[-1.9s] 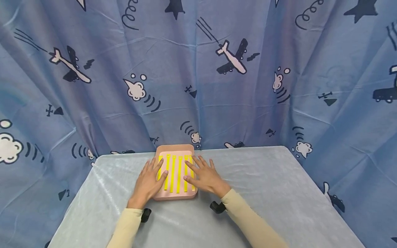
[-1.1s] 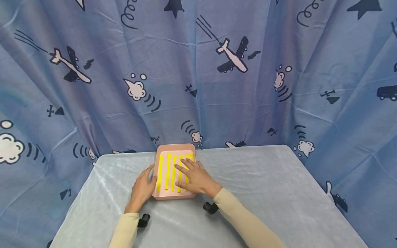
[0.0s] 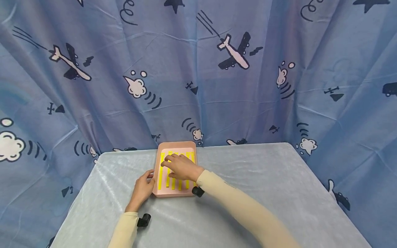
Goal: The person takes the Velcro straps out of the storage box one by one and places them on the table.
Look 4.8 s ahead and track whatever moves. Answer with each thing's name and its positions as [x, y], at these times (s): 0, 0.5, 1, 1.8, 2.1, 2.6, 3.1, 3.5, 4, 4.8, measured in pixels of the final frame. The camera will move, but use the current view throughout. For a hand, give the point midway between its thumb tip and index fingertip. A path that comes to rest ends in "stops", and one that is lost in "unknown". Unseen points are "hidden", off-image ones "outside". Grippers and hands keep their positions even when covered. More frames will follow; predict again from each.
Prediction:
yellow Velcro strap: [169, 170] [169, 170] [169, 170] [169, 170] [169, 170] [168, 169] [167, 169] [167, 166] [167, 161] [181, 158]
right hand: [172, 171] [173, 171] [174, 171] [174, 171] [174, 171] [172, 172] [170, 169] [172, 166] [176, 161] [189, 150]

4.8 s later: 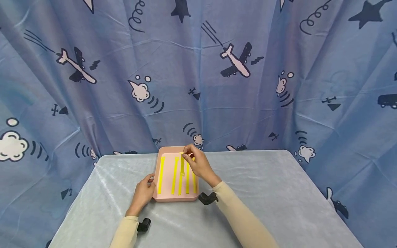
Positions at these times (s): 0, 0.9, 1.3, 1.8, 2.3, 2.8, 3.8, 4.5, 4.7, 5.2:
yellow Velcro strap: [183, 161] [200, 165] [205, 173] stops
right hand: [190, 154] [207, 157] [212, 163] [213, 165] [213, 166] [213, 166] [212, 165] [206, 163] [203, 164] [192, 167]

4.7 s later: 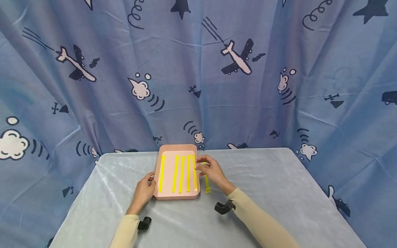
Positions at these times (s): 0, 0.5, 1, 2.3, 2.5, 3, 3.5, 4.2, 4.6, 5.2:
right hand: [204, 162] [193, 165] [182, 168] [174, 173] [173, 174] [171, 176] [170, 178] [171, 178] [172, 178] [170, 175]

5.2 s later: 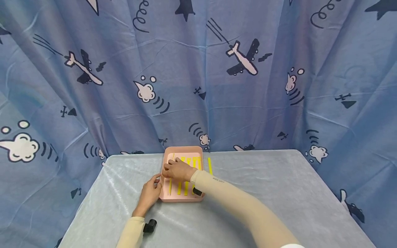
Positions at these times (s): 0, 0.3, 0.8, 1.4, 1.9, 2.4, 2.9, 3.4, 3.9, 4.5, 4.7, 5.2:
yellow Velcro strap: [171, 175] [171, 172] [175, 168] [184, 165] [194, 165] [205, 165] [211, 169] [216, 173] stops
right hand: [175, 177] [178, 175] [180, 172] [190, 167] [197, 165] [208, 161] [217, 159] [222, 163] [227, 165] [226, 166] stops

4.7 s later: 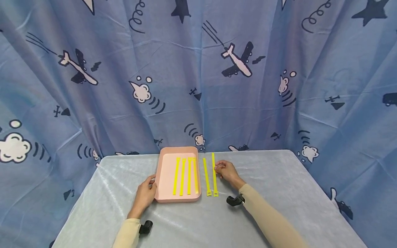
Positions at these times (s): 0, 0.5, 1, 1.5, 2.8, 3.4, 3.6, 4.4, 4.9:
right hand: [222, 167] [221, 168] [221, 168] [221, 168] [211, 168] [202, 166] [197, 166] [186, 169] [182, 171]

